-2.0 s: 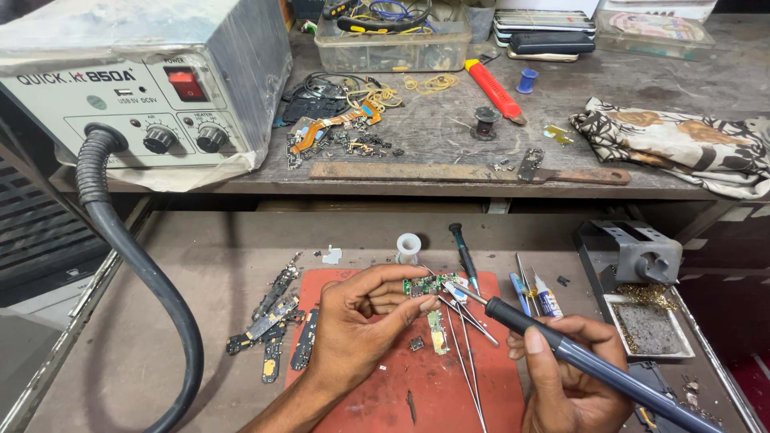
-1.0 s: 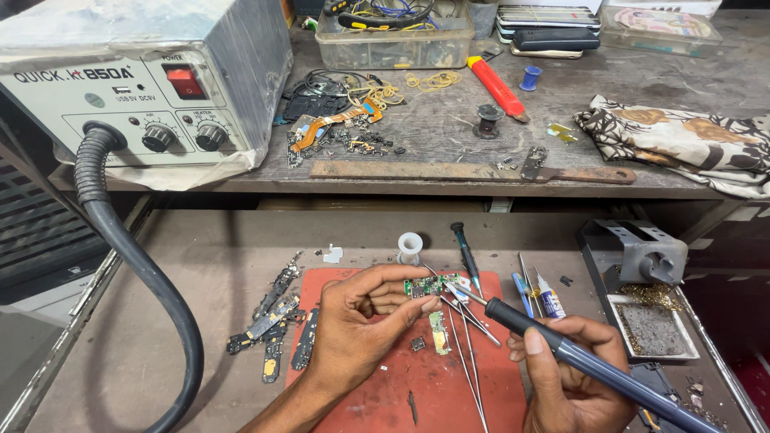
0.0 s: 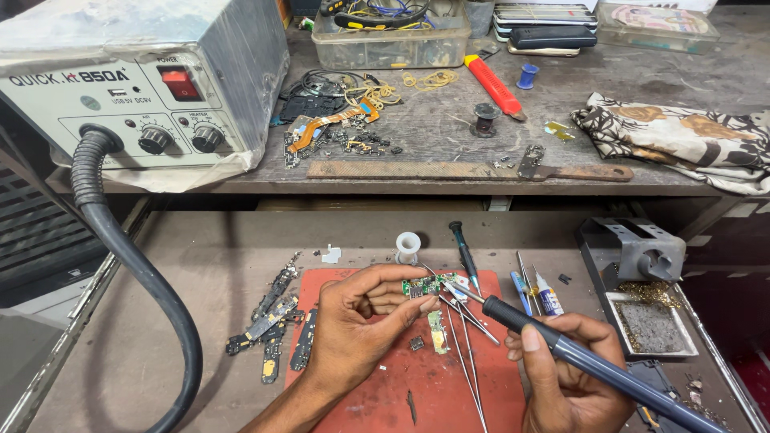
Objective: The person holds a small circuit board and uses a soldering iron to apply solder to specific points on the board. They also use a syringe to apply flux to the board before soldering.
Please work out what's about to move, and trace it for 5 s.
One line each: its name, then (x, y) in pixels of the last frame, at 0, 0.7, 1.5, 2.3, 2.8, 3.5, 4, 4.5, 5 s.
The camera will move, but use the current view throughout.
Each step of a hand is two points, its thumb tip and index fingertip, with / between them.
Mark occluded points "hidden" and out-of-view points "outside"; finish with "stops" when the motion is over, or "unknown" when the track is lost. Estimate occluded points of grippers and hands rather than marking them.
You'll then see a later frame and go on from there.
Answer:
blue soldering iron with black grip: (563, 349) (559, 349) (560, 350) (554, 350) (525, 365) (511, 375) stops
left hand: (425, 303)/(426, 275) (423, 303)/(424, 276) (422, 303)/(423, 278) (426, 304)/(425, 276) (421, 303)/(421, 278) (418, 300)/(410, 277) stops
right hand: (531, 333)/(551, 323) (528, 331)/(548, 323) (531, 333)/(551, 324) (526, 335)/(548, 324) (497, 347)/(520, 327) (477, 350)/(493, 329) stops

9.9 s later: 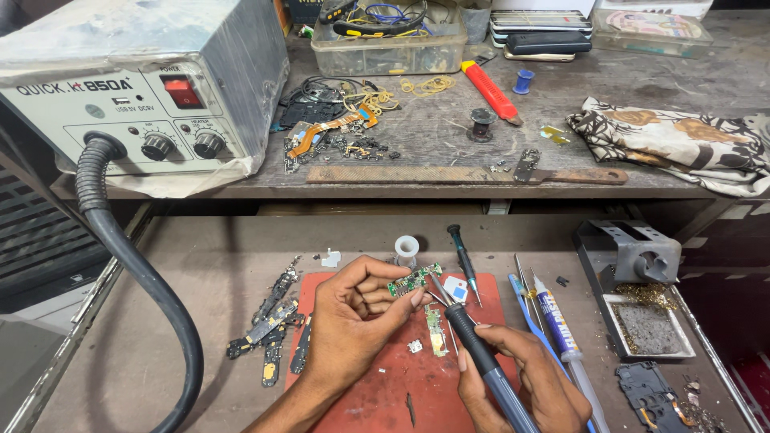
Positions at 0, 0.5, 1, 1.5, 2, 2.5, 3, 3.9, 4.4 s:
small green circuit board: (414, 280) (416, 283) (465, 306) (496, 310) (487, 314) (481, 304) (465, 289) (435, 283) (417, 261)
blue soldering iron with black grip: (493, 378) (508, 388) (634, 395) (606, 388) (611, 373) (635, 380) (641, 386) (566, 369) (559, 368)
flux syringe with blue label: (563, 336) (563, 336) (563, 336) (563, 336) (576, 340) (582, 340) (556, 339) (496, 329) (493, 332)
left hand: (415, 298)/(409, 275) (418, 299)/(410, 277) (464, 321)/(459, 301) (496, 325)/(492, 302) (489, 328)/(483, 309) (480, 320)/(475, 301) (460, 304)/(472, 292) (417, 274)/(445, 285) (417, 273)/(414, 248)
right hand: (466, 354)/(484, 328) (479, 354)/(502, 331) (584, 351)/(588, 329) (569, 373)/(590, 333) (576, 359)/(595, 322) (603, 350)/(623, 326) (597, 355)/(618, 334) (505, 353)/(541, 315) (503, 353)/(540, 320)

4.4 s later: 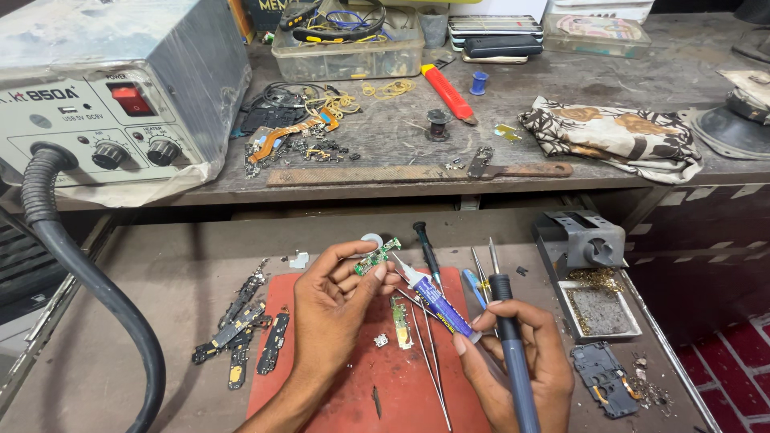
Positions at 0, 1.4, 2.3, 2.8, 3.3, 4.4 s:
left hand: (378, 268)/(375, 244) (388, 278)/(383, 251) stops

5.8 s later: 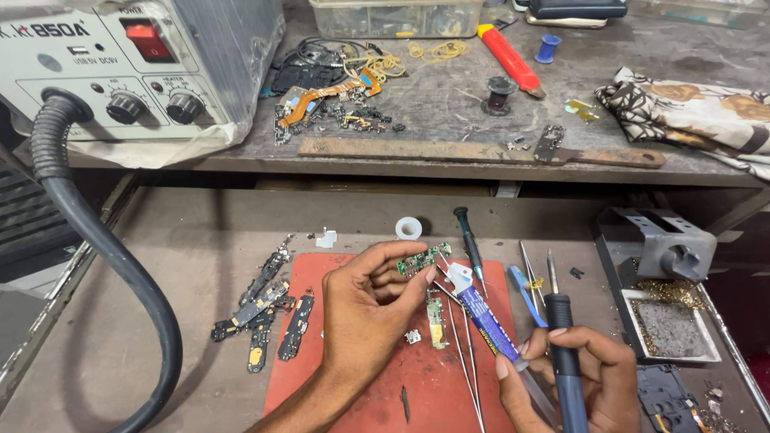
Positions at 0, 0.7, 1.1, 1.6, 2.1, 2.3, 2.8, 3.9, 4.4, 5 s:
small green circuit board: (423, 259) (425, 260) (426, 261) (427, 261) (427, 261) (427, 260) (427, 261) (446, 277) stops
blue soldering iron with black grip: (569, 384) (570, 386) (565, 385) (563, 384) (567, 385) (563, 385) (566, 386) (630, 379) (633, 406) (574, 396)
flux syringe with blue label: (497, 338) (498, 339) (497, 340) (499, 340) (504, 341) (501, 342) (504, 344) (603, 346) (620, 343) (620, 343)
left hand: (430, 274)/(424, 247) (430, 273)/(426, 248) (432, 274)/(428, 249) (432, 275)/(428, 250) (432, 276)/(428, 249) (432, 276)/(428, 250) (432, 277)/(428, 250) (450, 292)/(450, 264) stops
right hand: (506, 362)/(562, 335) (504, 364)/(564, 335) (502, 363)/(559, 334) (501, 362)/(557, 333) (506, 361)/(561, 333) (502, 363)/(557, 335) (502, 363)/(559, 333) (587, 360)/(622, 333) (593, 366)/(615, 355) (550, 358)/(554, 338)

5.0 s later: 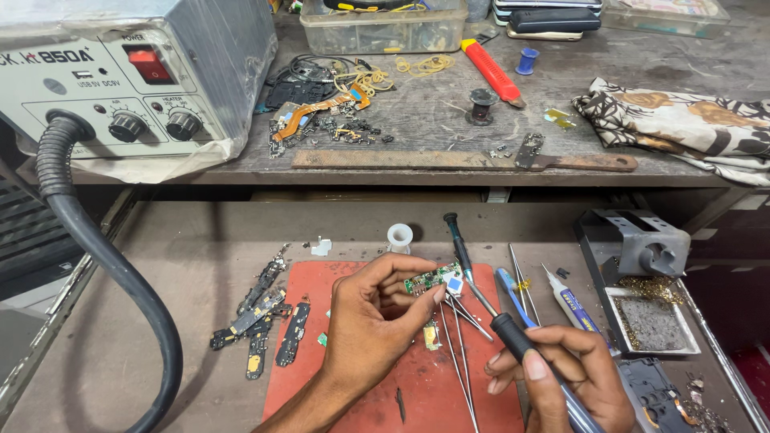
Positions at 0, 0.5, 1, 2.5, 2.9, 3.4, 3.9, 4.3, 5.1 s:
blue soldering iron with black grip: (557, 387) (530, 391) (523, 392) (510, 390) stops
right hand: (533, 352)/(537, 333) (496, 366)/(511, 343) (494, 361)/(517, 341) (478, 359)/(498, 338) (483, 358)/(505, 338) (479, 360)/(498, 338) stops

